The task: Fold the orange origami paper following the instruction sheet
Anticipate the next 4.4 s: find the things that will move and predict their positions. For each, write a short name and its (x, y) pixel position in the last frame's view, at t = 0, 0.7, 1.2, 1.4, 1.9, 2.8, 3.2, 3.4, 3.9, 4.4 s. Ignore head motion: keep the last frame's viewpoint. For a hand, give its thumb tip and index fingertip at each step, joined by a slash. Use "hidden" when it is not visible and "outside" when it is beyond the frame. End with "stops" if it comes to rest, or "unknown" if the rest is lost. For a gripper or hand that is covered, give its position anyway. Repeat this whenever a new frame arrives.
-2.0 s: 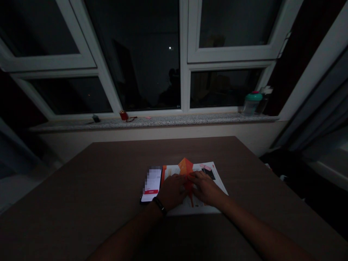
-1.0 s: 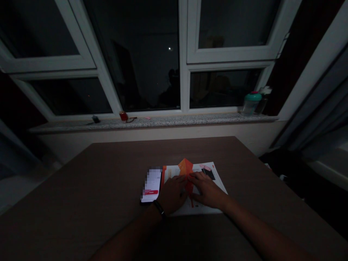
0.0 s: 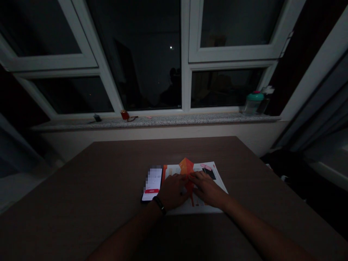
left hand: (190, 193)/(191, 181) (192, 197)/(190, 182) (192, 198)/(189, 184) (192, 198)/(190, 183) (185, 184)/(190, 184) (185, 184)/(190, 178) (184, 180)/(189, 178) (187, 189)/(189, 178) (186, 190)/(189, 184) (181, 191)/(188, 186)
right hand: (194, 189)/(186, 178) (194, 193)/(187, 180) (194, 187)/(190, 183) (196, 180)/(189, 181) (197, 179)/(189, 183) (195, 181)/(190, 182) (196, 179)/(190, 184) (195, 184)/(190, 183) (193, 187)/(189, 182) (198, 188)/(191, 187)

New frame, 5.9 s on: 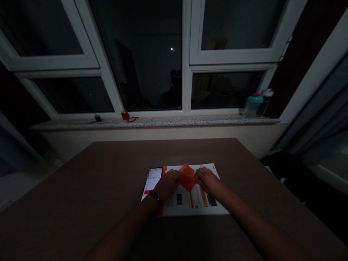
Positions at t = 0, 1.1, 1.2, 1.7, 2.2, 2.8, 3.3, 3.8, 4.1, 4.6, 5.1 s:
left hand: (178, 180)/(183, 178) (182, 188)/(185, 188) (184, 189)/(186, 187) (186, 191)/(186, 186) (190, 199)/(189, 187) (187, 194)/(186, 186) (191, 196)/(187, 188) (191, 198)/(191, 184) (191, 198)/(192, 187) (195, 199)/(195, 178) (189, 186)/(188, 185)
right hand: (197, 181)/(197, 182) (201, 184)/(197, 187) (198, 185)/(196, 186) (192, 190)/(190, 181) (193, 189)/(190, 182) (198, 189)/(189, 180) (196, 187)/(190, 178) (197, 183)/(195, 178) (199, 180)/(197, 176) (199, 177)/(196, 169) (195, 181)/(190, 174)

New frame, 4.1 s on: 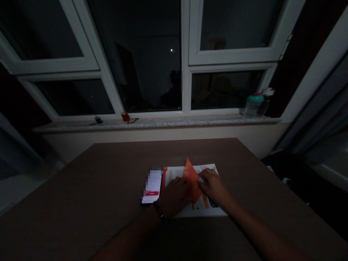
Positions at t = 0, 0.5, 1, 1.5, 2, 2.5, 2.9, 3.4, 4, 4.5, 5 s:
left hand: (192, 200)/(193, 189) (196, 200)/(196, 178) (189, 188)/(188, 186) (192, 195)/(192, 182) (193, 201)/(192, 181) (189, 191)/(192, 182) (182, 188)/(190, 184) (194, 202)/(192, 185) (192, 190)/(191, 183) (191, 192)/(194, 189) (191, 196)/(194, 193)
right hand: (200, 181)/(197, 177) (200, 178)/(196, 170) (196, 182)/(191, 175) (197, 187)/(191, 180) (195, 194)/(190, 182) (196, 188)/(190, 179) (203, 186)/(193, 184) (198, 196)/(192, 186) (195, 187)/(193, 184) (194, 173)/(197, 181) (195, 180)/(196, 180)

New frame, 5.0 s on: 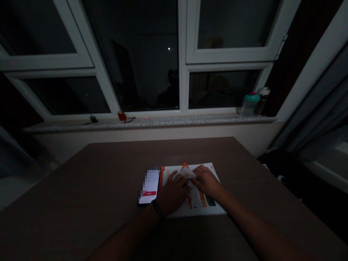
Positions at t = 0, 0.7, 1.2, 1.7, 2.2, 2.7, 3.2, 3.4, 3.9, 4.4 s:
left hand: (189, 195)/(191, 192) (198, 206)/(198, 192) (198, 207)/(198, 192) (200, 209)/(199, 192) (197, 205)/(197, 191) (196, 205)/(197, 188) (196, 210)/(196, 190) (196, 212)/(195, 193) (194, 212)/(195, 190) (192, 216)/(195, 191)
right hand: (192, 179)/(193, 179) (196, 176)/(196, 175) (197, 175)/(196, 174) (199, 175)/(196, 175) (199, 174)/(198, 172) (198, 175)/(197, 176) (197, 181)/(190, 180) (199, 184)/(189, 180) stops

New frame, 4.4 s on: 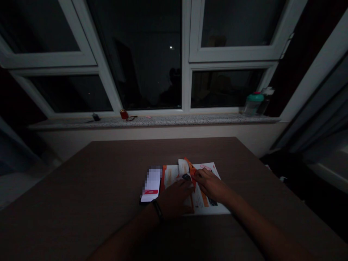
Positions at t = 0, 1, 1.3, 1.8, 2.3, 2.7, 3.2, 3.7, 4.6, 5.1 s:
left hand: (194, 215)/(197, 190) (196, 216)/(195, 192) (195, 216)/(195, 193) (195, 216)/(195, 194) (195, 217)/(195, 194) (195, 219)/(195, 193) (195, 216)/(195, 191) (194, 213)/(196, 191) (194, 212)/(197, 197) (194, 212)/(194, 198)
right hand: (200, 183)/(190, 177) (200, 184)/(190, 178) (196, 183)/(191, 181) (193, 182)/(192, 181) (194, 181)/(192, 182) (194, 182)/(191, 181) (194, 192)/(190, 179) (197, 184)/(189, 179) (195, 185)/(193, 182) (196, 179)/(193, 180)

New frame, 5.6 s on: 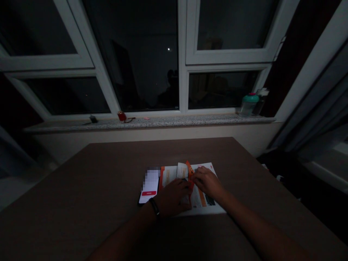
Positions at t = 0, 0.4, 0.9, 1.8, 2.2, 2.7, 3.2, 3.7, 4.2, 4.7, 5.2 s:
left hand: (192, 210)/(194, 195) (192, 209)/(194, 195) (193, 210)/(194, 195) (193, 211)/(194, 195) (192, 211)/(193, 194) (181, 185)/(180, 181) (180, 185)/(176, 184) (181, 180)/(175, 183) (180, 181)/(175, 182) (180, 179)/(175, 183) (178, 179)/(174, 181)
right hand: (194, 180)/(192, 181) (196, 179)/(192, 181) (197, 179)/(195, 180) (199, 177)/(199, 177) (196, 179)/(194, 180) (193, 185)/(190, 187) (195, 187)/(191, 188) (191, 189)/(187, 188) (188, 191)/(185, 189) (189, 190)/(182, 183) (190, 192)/(186, 191)

